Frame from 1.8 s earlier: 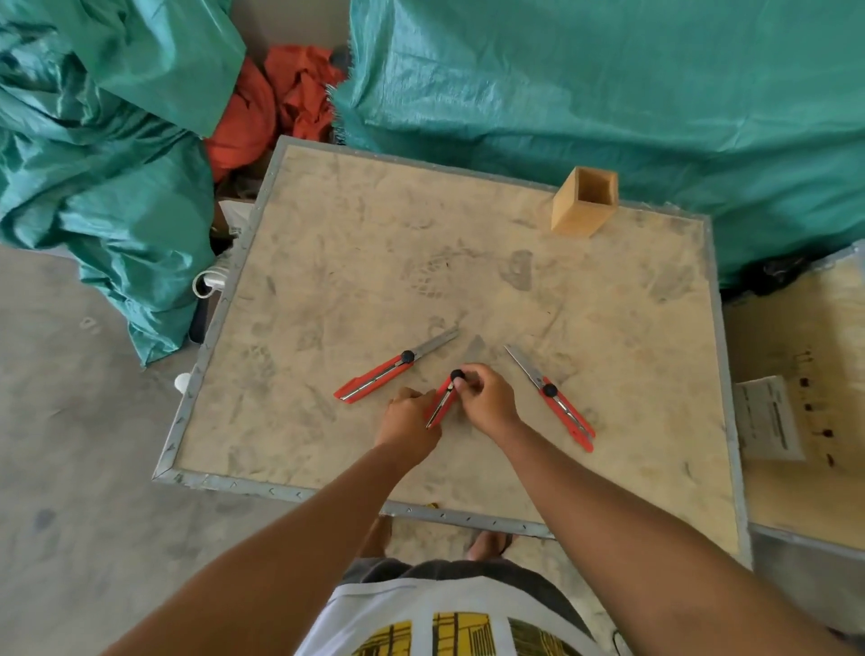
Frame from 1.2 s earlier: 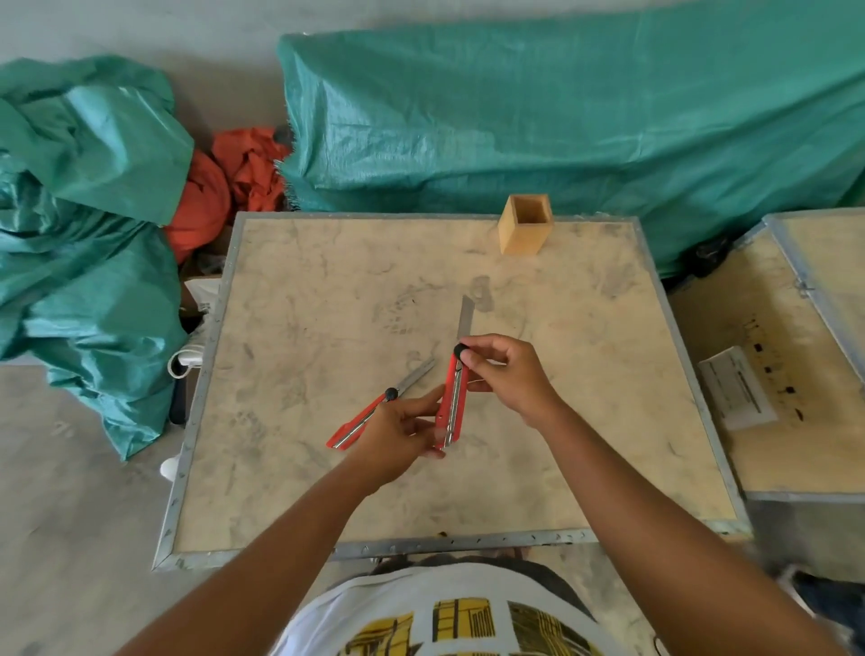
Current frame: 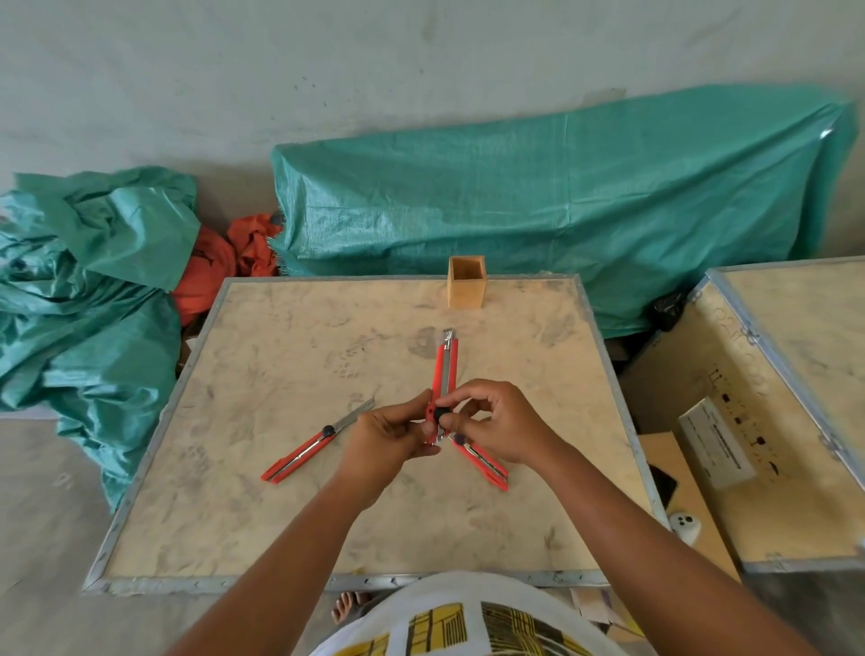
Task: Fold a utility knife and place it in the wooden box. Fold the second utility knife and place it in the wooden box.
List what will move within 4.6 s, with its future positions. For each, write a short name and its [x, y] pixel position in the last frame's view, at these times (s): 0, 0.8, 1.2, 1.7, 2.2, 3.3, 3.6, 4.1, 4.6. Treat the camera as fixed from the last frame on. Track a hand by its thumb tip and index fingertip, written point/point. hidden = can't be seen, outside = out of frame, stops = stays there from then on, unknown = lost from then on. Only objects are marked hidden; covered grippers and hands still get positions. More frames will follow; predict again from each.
red utility knife: [445, 380] [463, 348] [481, 266] [482, 247] [471, 266] stops
red utility knife: [309, 448] [309, 448] hidden hidden hidden [310, 446] [311, 447] [310, 436] [330, 399]
left hand: [432, 430]/[435, 394] [456, 392]/[458, 359] [466, 292]/[474, 265] [468, 277]/[445, 251] [462, 283]/[457, 264] [290, 452]/[293, 436] [287, 462]/[299, 459] [284, 461]/[300, 441] [313, 421]/[325, 398]
right hand: [442, 419]/[437, 405] [467, 356]/[459, 343] [483, 269]/[478, 248] [487, 244]/[482, 231] [481, 260]/[477, 248] [325, 443]/[328, 425] [318, 448]/[331, 429] [319, 420]/[322, 411] [336, 391]/[336, 378]

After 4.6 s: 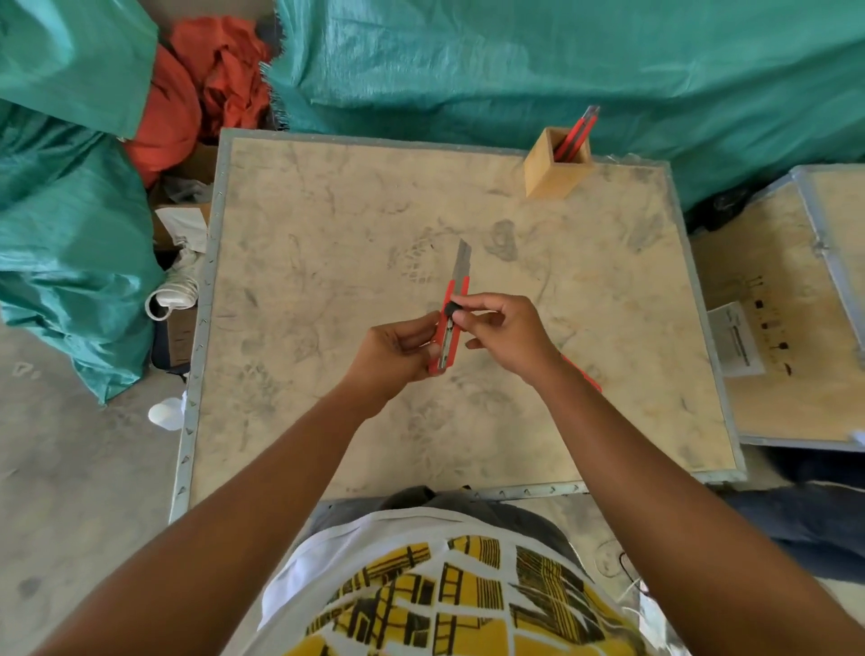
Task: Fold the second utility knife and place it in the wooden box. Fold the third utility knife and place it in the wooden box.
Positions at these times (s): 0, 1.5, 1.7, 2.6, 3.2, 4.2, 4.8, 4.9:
red utility knife: [450, 325] [671, 244] [658, 226] [594, 120] [585, 139] stops
red utility knife: [584, 375] [584, 375] [584, 375] [584, 375] [584, 375] [573, 371] [577, 326] [581, 311]
left hand: [438, 353]/[440, 322] [658, 292]/[656, 255] [646, 271]/[639, 236] [571, 164]/[557, 141] [576, 174]/[551, 141] [584, 404]/[579, 376] [577, 360]/[573, 320] [581, 343]/[584, 300]
right hand: [458, 315]/[452, 298] [663, 283]/[661, 265] [664, 231]/[653, 217] [598, 128]/[592, 114] [606, 163]/[599, 148] [566, 364]/[547, 356] [576, 314]/[567, 299] [580, 294]/[571, 281]

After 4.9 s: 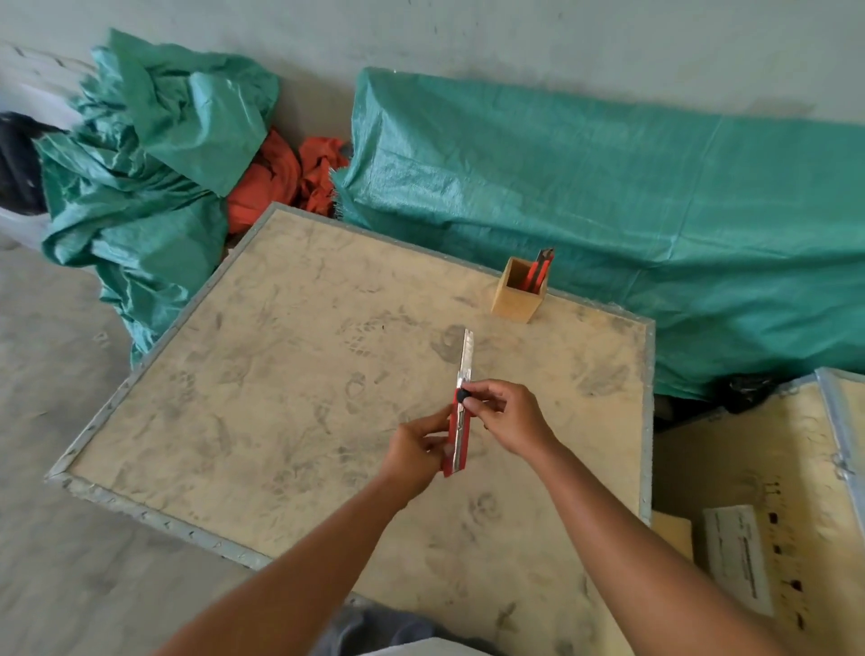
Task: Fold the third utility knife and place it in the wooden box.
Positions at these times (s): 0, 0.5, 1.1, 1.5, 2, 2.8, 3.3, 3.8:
red utility knife: [459, 421] [436, 358] [453, 290] [471, 283] [473, 281] [541, 245] [530, 263] [524, 273]
left hand: [447, 453]/[462, 410] [403, 386]/[430, 352] [416, 323]/[436, 289] [440, 321]/[463, 284] [443, 320]/[466, 281] [507, 265]/[532, 241] [515, 286]/[504, 253] [513, 290]/[522, 263]
right hand: [468, 404]/[464, 389] [447, 355]/[443, 334] [431, 332]/[431, 315] [451, 326]/[464, 308] [445, 330]/[458, 301] [551, 244]/[551, 224] [539, 264]/[536, 253] [537, 277]/[536, 257]

